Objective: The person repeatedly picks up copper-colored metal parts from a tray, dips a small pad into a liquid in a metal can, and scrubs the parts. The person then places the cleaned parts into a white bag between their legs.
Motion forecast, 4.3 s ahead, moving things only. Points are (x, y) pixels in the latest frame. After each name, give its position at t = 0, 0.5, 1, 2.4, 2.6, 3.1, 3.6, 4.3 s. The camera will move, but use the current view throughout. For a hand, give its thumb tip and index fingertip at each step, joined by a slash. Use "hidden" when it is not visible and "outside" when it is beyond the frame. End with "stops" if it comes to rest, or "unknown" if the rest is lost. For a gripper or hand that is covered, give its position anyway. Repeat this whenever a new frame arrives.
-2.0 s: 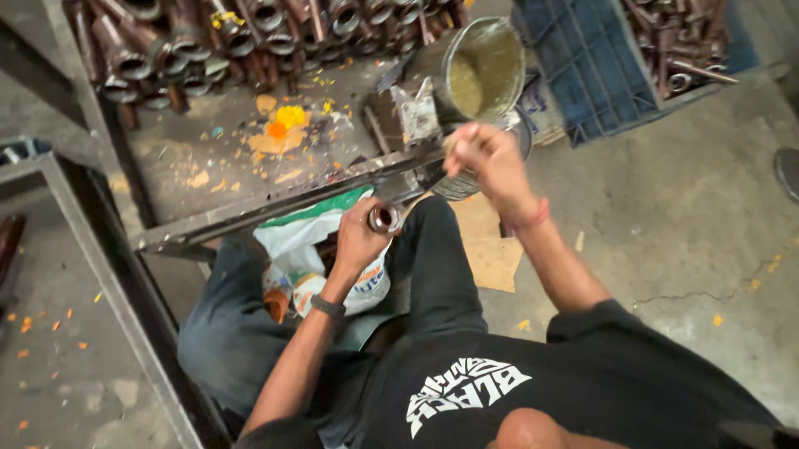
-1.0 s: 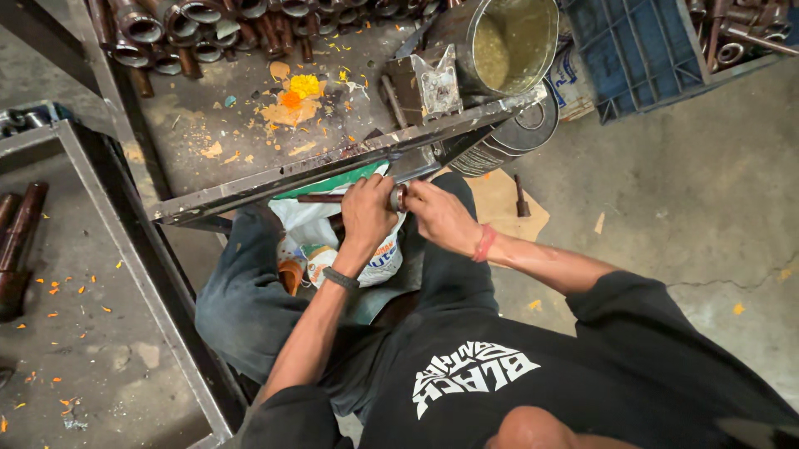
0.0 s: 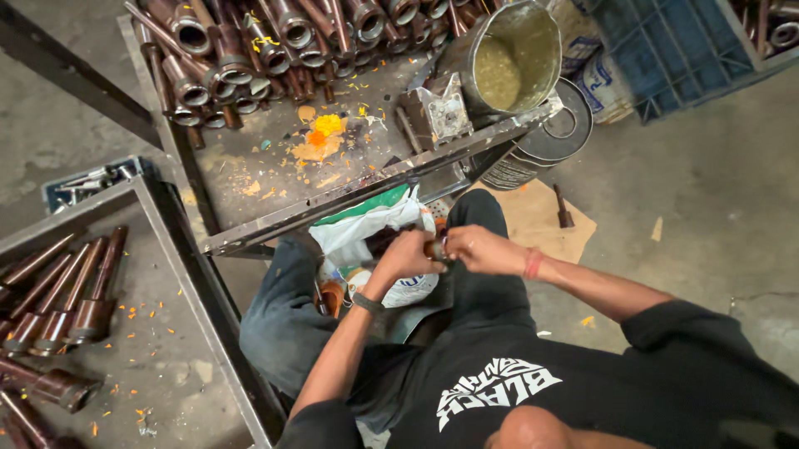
small scrubbing pad: (443, 248) (449, 246) hidden hidden hidden (459, 222) (433, 224) (439, 223)
copper-colored metal part: (412, 248) (393, 244) (419, 245) (384, 263) (410, 248) (422, 253) (420, 255) (428, 256)
left hand: (444, 271)/(436, 248) (431, 237)/(431, 232) (443, 256)/(440, 245) (427, 237)/(415, 234) (435, 247)/(422, 243) (446, 245)/(444, 226) (424, 212)/(442, 229) (428, 216)/(444, 222)
right hand: (459, 256)/(452, 256) (449, 244)/(451, 253) (472, 264)/(449, 254) (434, 236)/(424, 227) (439, 242)/(429, 232) (473, 231)/(461, 223) (451, 237)/(438, 227) (453, 235)/(444, 228)

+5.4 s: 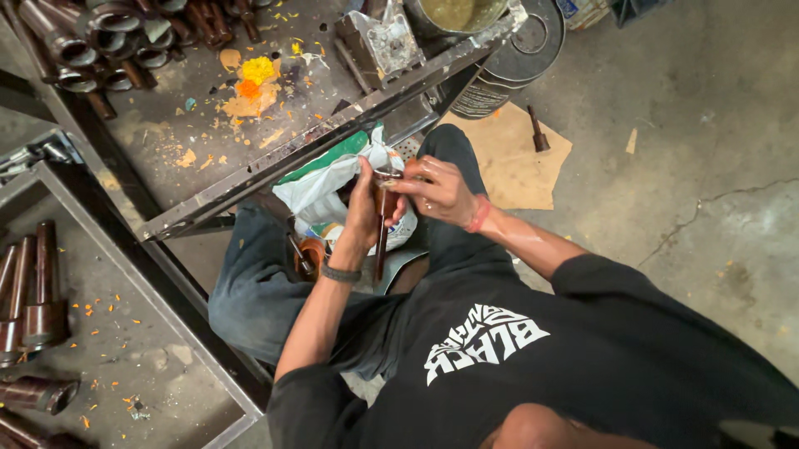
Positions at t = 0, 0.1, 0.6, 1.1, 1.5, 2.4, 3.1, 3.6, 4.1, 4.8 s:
small scrubbing pad: (388, 183) (391, 184) (407, 184) (431, 201) hidden hidden hidden (419, 189) (456, 201) outside
copper-colored metal part: (385, 215) (382, 218) (367, 209) hidden hidden hidden hidden hidden hidden hidden
copper-colored metal part: (35, 393) (35, 393) (35, 393) (35, 393) (35, 393) (35, 393) (35, 393) (35, 393) (119, 268) (235, 95)
left hand: (359, 158)/(403, 187) (355, 156)/(403, 186) (380, 164)/(384, 182) (377, 193)/(377, 191) (448, 150)/(448, 147) (365, 237)/(366, 229) (381, 217)/(380, 204) (158, 325)/(143, 325) (30, 359)/outside (282, 96)/(254, 72)
right hand: (417, 192)/(393, 185) (417, 189)/(399, 183) (411, 180)/(406, 180) (432, 200)/(427, 197) (369, 253)/(349, 242) unknown

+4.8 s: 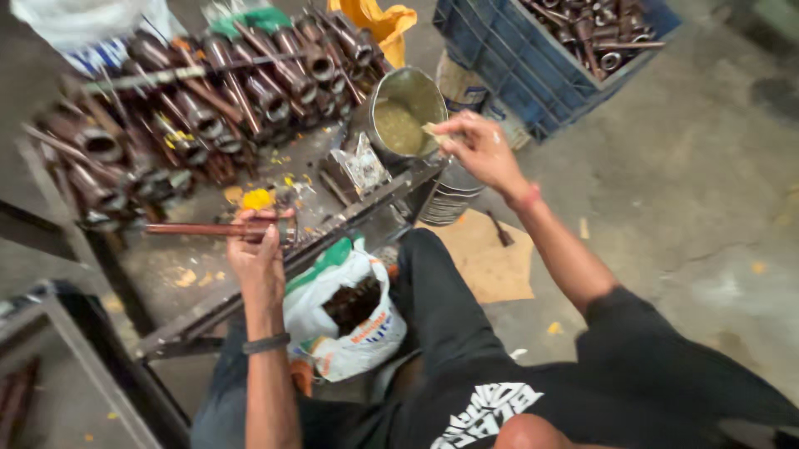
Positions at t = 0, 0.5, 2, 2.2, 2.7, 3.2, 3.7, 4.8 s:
small scrubbing pad: (436, 133) hidden (411, 106) (417, 85) (415, 83) (413, 80) (405, 103) (298, 241)
copper-colored metal part: (235, 228) (208, 237) (198, 244) (198, 243) (200, 244) (200, 246) (201, 246) (238, 241)
left hand: (275, 225)/(252, 209) (234, 232)/(216, 218) (231, 233)/(214, 223) (230, 234)/(214, 224) (229, 234)/(215, 224) (227, 235)/(214, 225) (223, 234)/(214, 224) (272, 242)/(251, 220)
right hand: (443, 144)/(433, 133) (398, 122)/(385, 117) (422, 80)/(410, 81) (421, 66)/(412, 66) (426, 49)/(417, 48) (422, 73)/(411, 72) (410, 100)/(397, 90) (303, 242)/(292, 236)

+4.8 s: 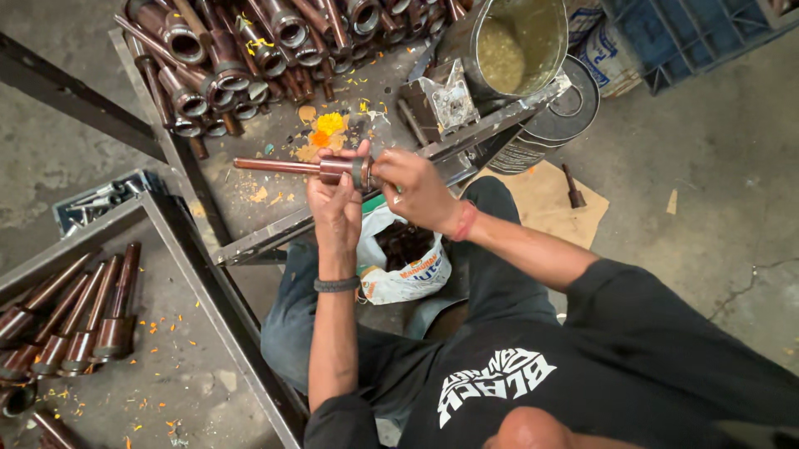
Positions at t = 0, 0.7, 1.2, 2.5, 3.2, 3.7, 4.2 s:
small scrubbing pad: (377, 178) (379, 207) hidden hidden (426, 195) (417, 175) (411, 176)
copper-colored metal part: (315, 168) (315, 190) (317, 186) (366, 177) (362, 182) (354, 178) (348, 179)
left hand: (350, 176)/(331, 149) (332, 182)/(325, 176) (330, 181)/(332, 175) (391, 188)/(374, 155) (407, 205)/(385, 171) (406, 190)/(382, 159) (401, 184)/(375, 164)
right hand: (381, 181)/(372, 172) (374, 211)/(369, 208) (374, 212)/(372, 214) (420, 185)/(418, 187) (423, 185)/(428, 195) (426, 181)/(420, 171) (420, 185)/(413, 177)

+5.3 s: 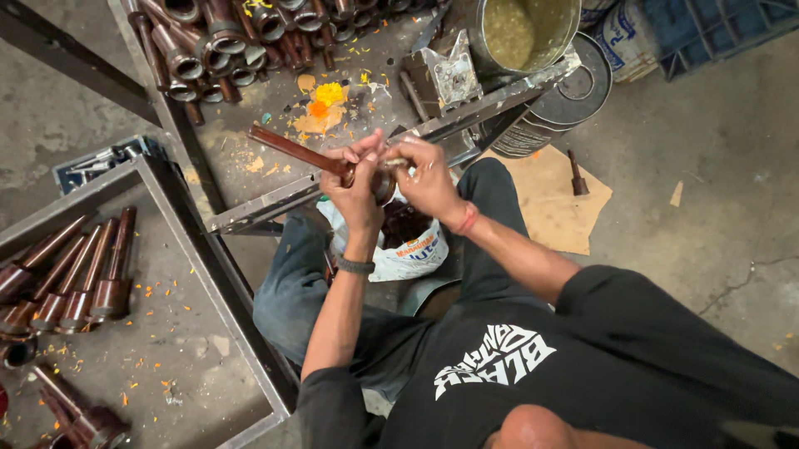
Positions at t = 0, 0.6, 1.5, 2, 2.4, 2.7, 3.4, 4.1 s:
small scrubbing pad: (395, 162) (404, 145) (381, 206) (386, 206) (428, 171) (483, 185) (558, 194) (474, 199)
copper-colored metal part: (330, 163) (343, 149) (324, 171) (327, 169) (355, 169) (447, 188) hidden hidden
left hand: (370, 154)/(352, 160) (367, 152)/(355, 145) (349, 150)/(335, 162) (357, 148)/(340, 160) (378, 153)/(369, 168) (463, 197)/(456, 203) (420, 230)/(417, 231) (157, 268)/(148, 257)
right hand: (395, 162)/(384, 154) (401, 141)/(398, 136) (388, 201)/(376, 196) (398, 196)/(385, 192) (425, 171)/(425, 164) (489, 182)/(489, 179) (552, 191)/(554, 188) (475, 196)/(473, 194)

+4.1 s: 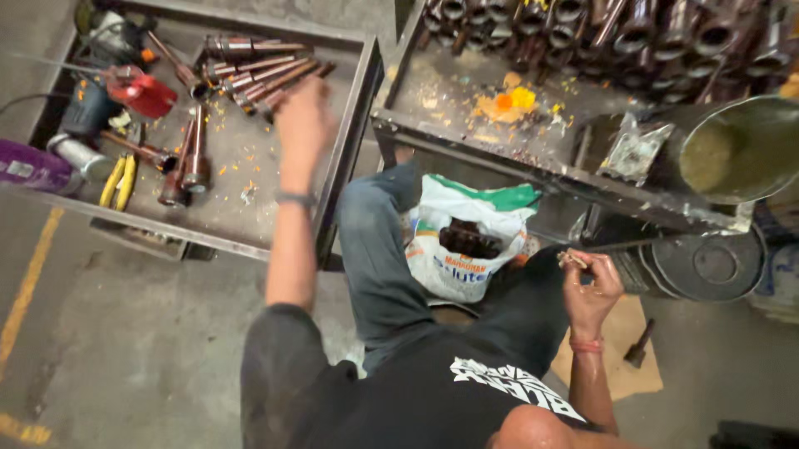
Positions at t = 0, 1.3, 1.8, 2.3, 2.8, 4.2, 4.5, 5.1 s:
small scrubbing pad: (571, 259) (543, 212) (507, 204) (504, 205) (505, 200) (508, 199) (502, 211) (579, 246)
copper-colored metal part: (297, 90) (508, 153) (469, 151) (467, 154) (465, 161) (469, 157) (467, 155) (451, 146)
left hand: (331, 109)/(333, 98) (528, 152)/(519, 156) (497, 152)/(480, 159) (491, 146)/(477, 156) (468, 132)/(479, 160) (487, 143)/(485, 159) (489, 154)/(483, 167) (476, 139)/(468, 156)
right hand: (573, 258)/(573, 255) (541, 211)/(545, 193) (501, 203)/(497, 198) (494, 204)/(494, 201) (504, 205)/(505, 201) (506, 202)/(503, 200) (497, 211)/(497, 211) (582, 247)/(588, 237)

